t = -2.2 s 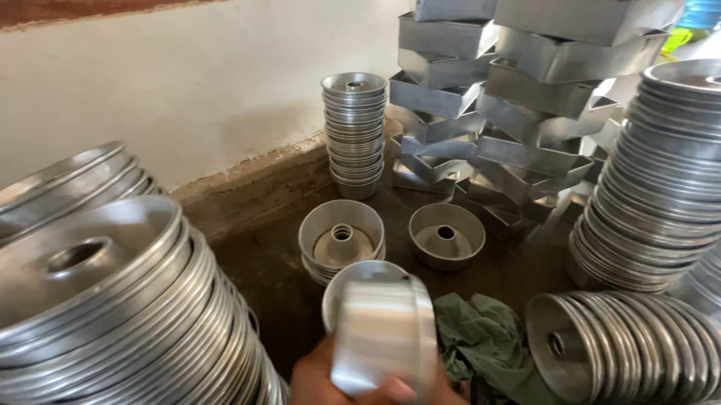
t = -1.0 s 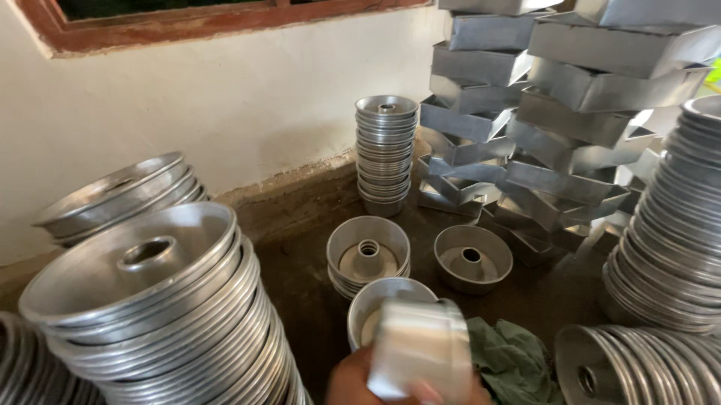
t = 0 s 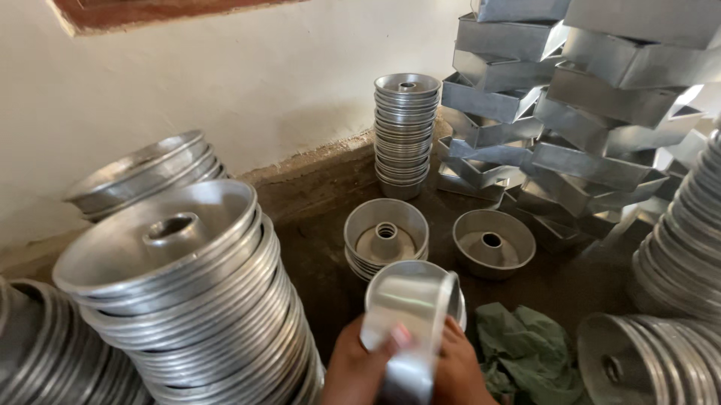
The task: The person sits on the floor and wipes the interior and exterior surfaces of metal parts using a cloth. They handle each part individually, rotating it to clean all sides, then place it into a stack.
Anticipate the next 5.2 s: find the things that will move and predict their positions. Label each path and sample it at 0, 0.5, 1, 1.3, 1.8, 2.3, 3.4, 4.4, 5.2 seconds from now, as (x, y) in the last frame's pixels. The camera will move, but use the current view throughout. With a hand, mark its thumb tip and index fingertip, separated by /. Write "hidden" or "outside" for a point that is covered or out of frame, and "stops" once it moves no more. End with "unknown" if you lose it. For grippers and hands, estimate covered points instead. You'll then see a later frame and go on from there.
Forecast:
aluminium ring cake pan: (410, 332) (419, 332) (431, 327) (454, 341) (396, 321) (418, 317) (377, 296) (404, 306) (452, 335)
checkered cloth: hidden hidden hidden hidden (447, 290) (486, 338) (467, 310) (467, 300) (533, 342)
left hand: (411, 336)/(416, 322) (405, 318)/(419, 319) (420, 323)/(426, 311) (438, 389)/(425, 343) (378, 327)/(382, 310) (409, 344)/(407, 313) (367, 312)/(385, 296) (422, 354)/(432, 335) (455, 394)/(462, 378)
right hand: (423, 343)/(415, 320) (441, 342)/(433, 317) (447, 341)/(438, 316) (449, 344)/(440, 319) (414, 343)/(401, 315) (451, 342)/(449, 313) (433, 350)/(438, 313) (455, 330)/(454, 292) (506, 316)/(493, 322)

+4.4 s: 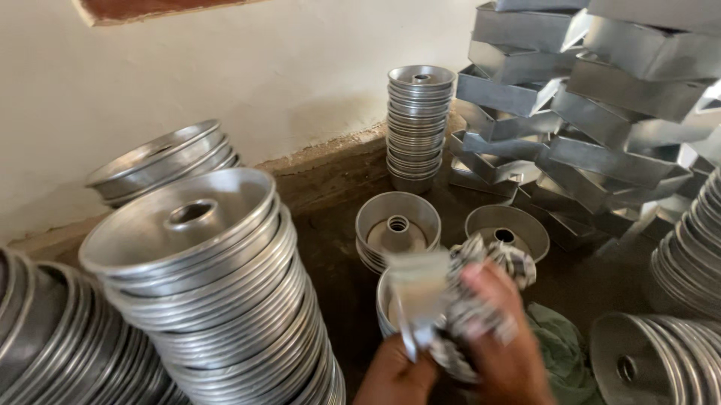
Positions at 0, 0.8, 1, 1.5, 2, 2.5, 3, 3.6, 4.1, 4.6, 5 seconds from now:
aluminium ring cake pan: (419, 298) (467, 331) (394, 288) (370, 272) (358, 316) stops
aluminium ring cake pan: (386, 301) (386, 301) (407, 300) (440, 296) (482, 295) (461, 302) (458, 303) (478, 286) (480, 302) (475, 298) (476, 296)
short stack of ring cake pans: (386, 317) (386, 317) (386, 317) (439, 322) (479, 318) (460, 327) (461, 350) stops
checkered cloth: (482, 295) (548, 339) (560, 347) (501, 370) (549, 360) (527, 346) (534, 349) (561, 336) (562, 337) (558, 338) (559, 343)
left hand: (435, 347)/(445, 329) (470, 387)/(476, 372) (430, 342)/(432, 331) (395, 320)/(401, 295) (378, 349)/(385, 331) (422, 323)/(406, 301) (431, 321)/(420, 304) (406, 298)/(415, 297) (407, 305)/(413, 306) (412, 307)/(415, 307) (418, 311)/(416, 306)
right hand: (469, 324)/(469, 286) (519, 312)/(505, 318) (545, 287)/(524, 302) (478, 306)/(493, 307) (528, 309)/(537, 306) (505, 305)/(512, 296) (508, 308)/(528, 307) (534, 298)/(537, 292) (535, 327)/(534, 310) (529, 325)/(530, 311) (524, 303)/(527, 297)

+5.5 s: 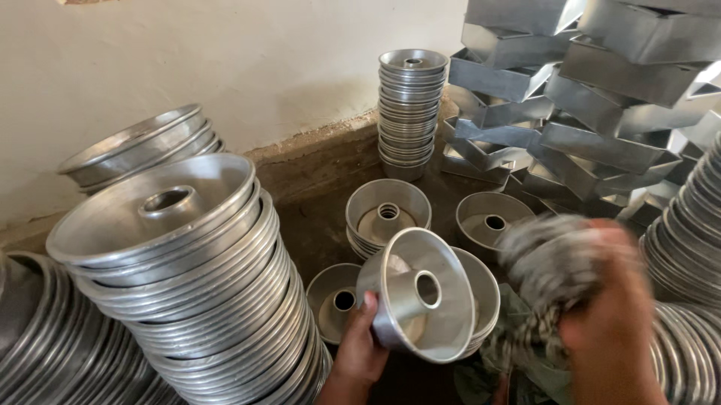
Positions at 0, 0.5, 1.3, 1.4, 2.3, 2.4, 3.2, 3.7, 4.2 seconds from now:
aluminium ring cake pan: (415, 295) (396, 300) (436, 320) (464, 325) (423, 321) (422, 323) (490, 340) (448, 323) (378, 293)
checkered cloth: (546, 281) (414, 280) hidden hidden hidden hidden hidden hidden (491, 274)
left hand: (365, 295)/(392, 284) (366, 299)/(379, 285) (425, 332)/(428, 310) (462, 374)/(449, 330) (399, 295)/(415, 297) (412, 307)/(421, 301) (515, 398)/(486, 349) (454, 359)/(445, 321) (351, 285)/(361, 272)
right hand: (563, 244)/(554, 228) (408, 344)/(389, 316) (444, 310)/(429, 303) (465, 312)/(451, 306) (465, 297)/(443, 296) (456, 301)/(436, 300) (496, 317)/(485, 312) (449, 311)/(436, 305) (490, 289)/(481, 277)

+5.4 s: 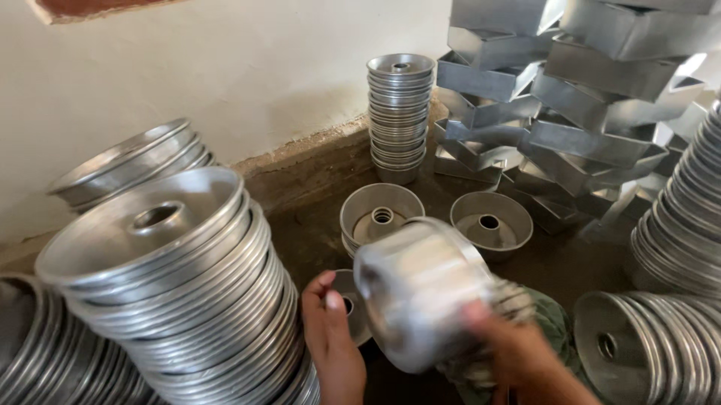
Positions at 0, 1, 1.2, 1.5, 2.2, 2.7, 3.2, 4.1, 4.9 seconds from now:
aluminium ring cake pan: (422, 295) (447, 324) (403, 298) (367, 278) (418, 331) (335, 254) (342, 304) stops
aluminium ring cake pan: (432, 279) (432, 279) (432, 279) (432, 279) (432, 279) (432, 279) (432, 279) (434, 293) (449, 282)
checkered cloth: (498, 321) (489, 283) (487, 296) (429, 304) (486, 302) (519, 301) (542, 278) (513, 329) (535, 312)
left hand: (338, 293)/(340, 279) (416, 342)/(418, 348) (331, 301)/(364, 288) (391, 303)/(412, 289) (398, 343)/(410, 329) (372, 295)/(365, 285) (368, 331)/(368, 304) (410, 313)/(404, 303) (391, 300)/(398, 290)
right hand: (472, 304)/(457, 303) (499, 279)/(486, 276) (480, 296)/(476, 287) (416, 311)/(419, 285) (449, 337)/(440, 311) (550, 264)/(533, 265) (577, 237)/(547, 244) (487, 302)/(494, 303) (510, 301)/(520, 292)

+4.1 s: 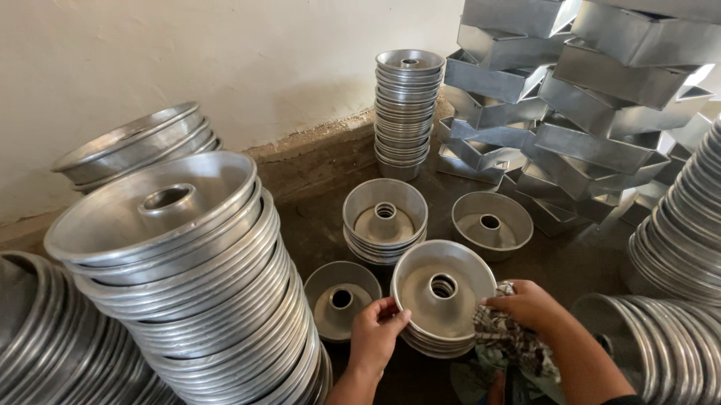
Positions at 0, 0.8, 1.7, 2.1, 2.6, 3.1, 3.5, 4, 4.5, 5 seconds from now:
aluminium ring cake pan: (444, 288) (466, 278) (461, 283) (459, 283) (455, 282) (456, 280) (456, 281) (457, 278) (446, 289) (413, 295)
checkered cloth: (509, 330) (533, 313) (532, 321) (533, 328) (528, 336) (524, 326) (521, 327) (524, 322) (513, 327) (558, 285)
left hand: (408, 310)/(402, 300) (390, 296)/(397, 286) (387, 295)/(396, 281) (388, 296)/(399, 284) (392, 298)/(400, 283) (395, 300)/(401, 283) (397, 301)/(401, 285) (400, 302)/(402, 282) (388, 304)/(390, 282) (365, 304)/(380, 287)
right hand: (485, 301)/(491, 303) (509, 301)/(519, 293) (507, 306)/(514, 297) (504, 306)/(510, 297) (503, 303)/(509, 294) (503, 300)/(510, 293) (502, 299)/(509, 293) (504, 294)/(511, 288) (495, 282)/(496, 283) (596, 252)/(552, 239)

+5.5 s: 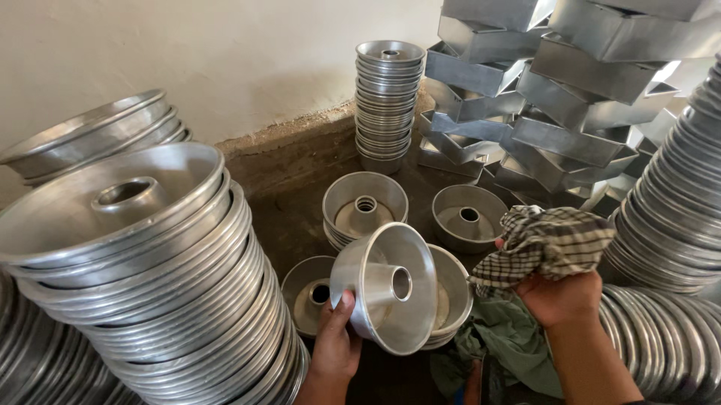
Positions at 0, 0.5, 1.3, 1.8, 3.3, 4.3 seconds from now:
aluminium ring cake pan: (385, 288) (387, 287) (388, 288) (387, 287) (389, 290) (400, 302)
checkered cloth: (543, 247) (503, 267) (508, 268) (498, 284) (533, 262) hidden
left hand: (344, 296)/(360, 280) (346, 294)/(361, 280) (348, 293)/(363, 280) (349, 293)/(361, 278) (351, 292)/(365, 281) (398, 311)/(393, 291)
right hand: (576, 246)/(538, 224) (522, 251)/(527, 231) (511, 268)/(505, 261) (508, 279)/(513, 272) (545, 245)/(553, 237) (399, 324)/(391, 301)

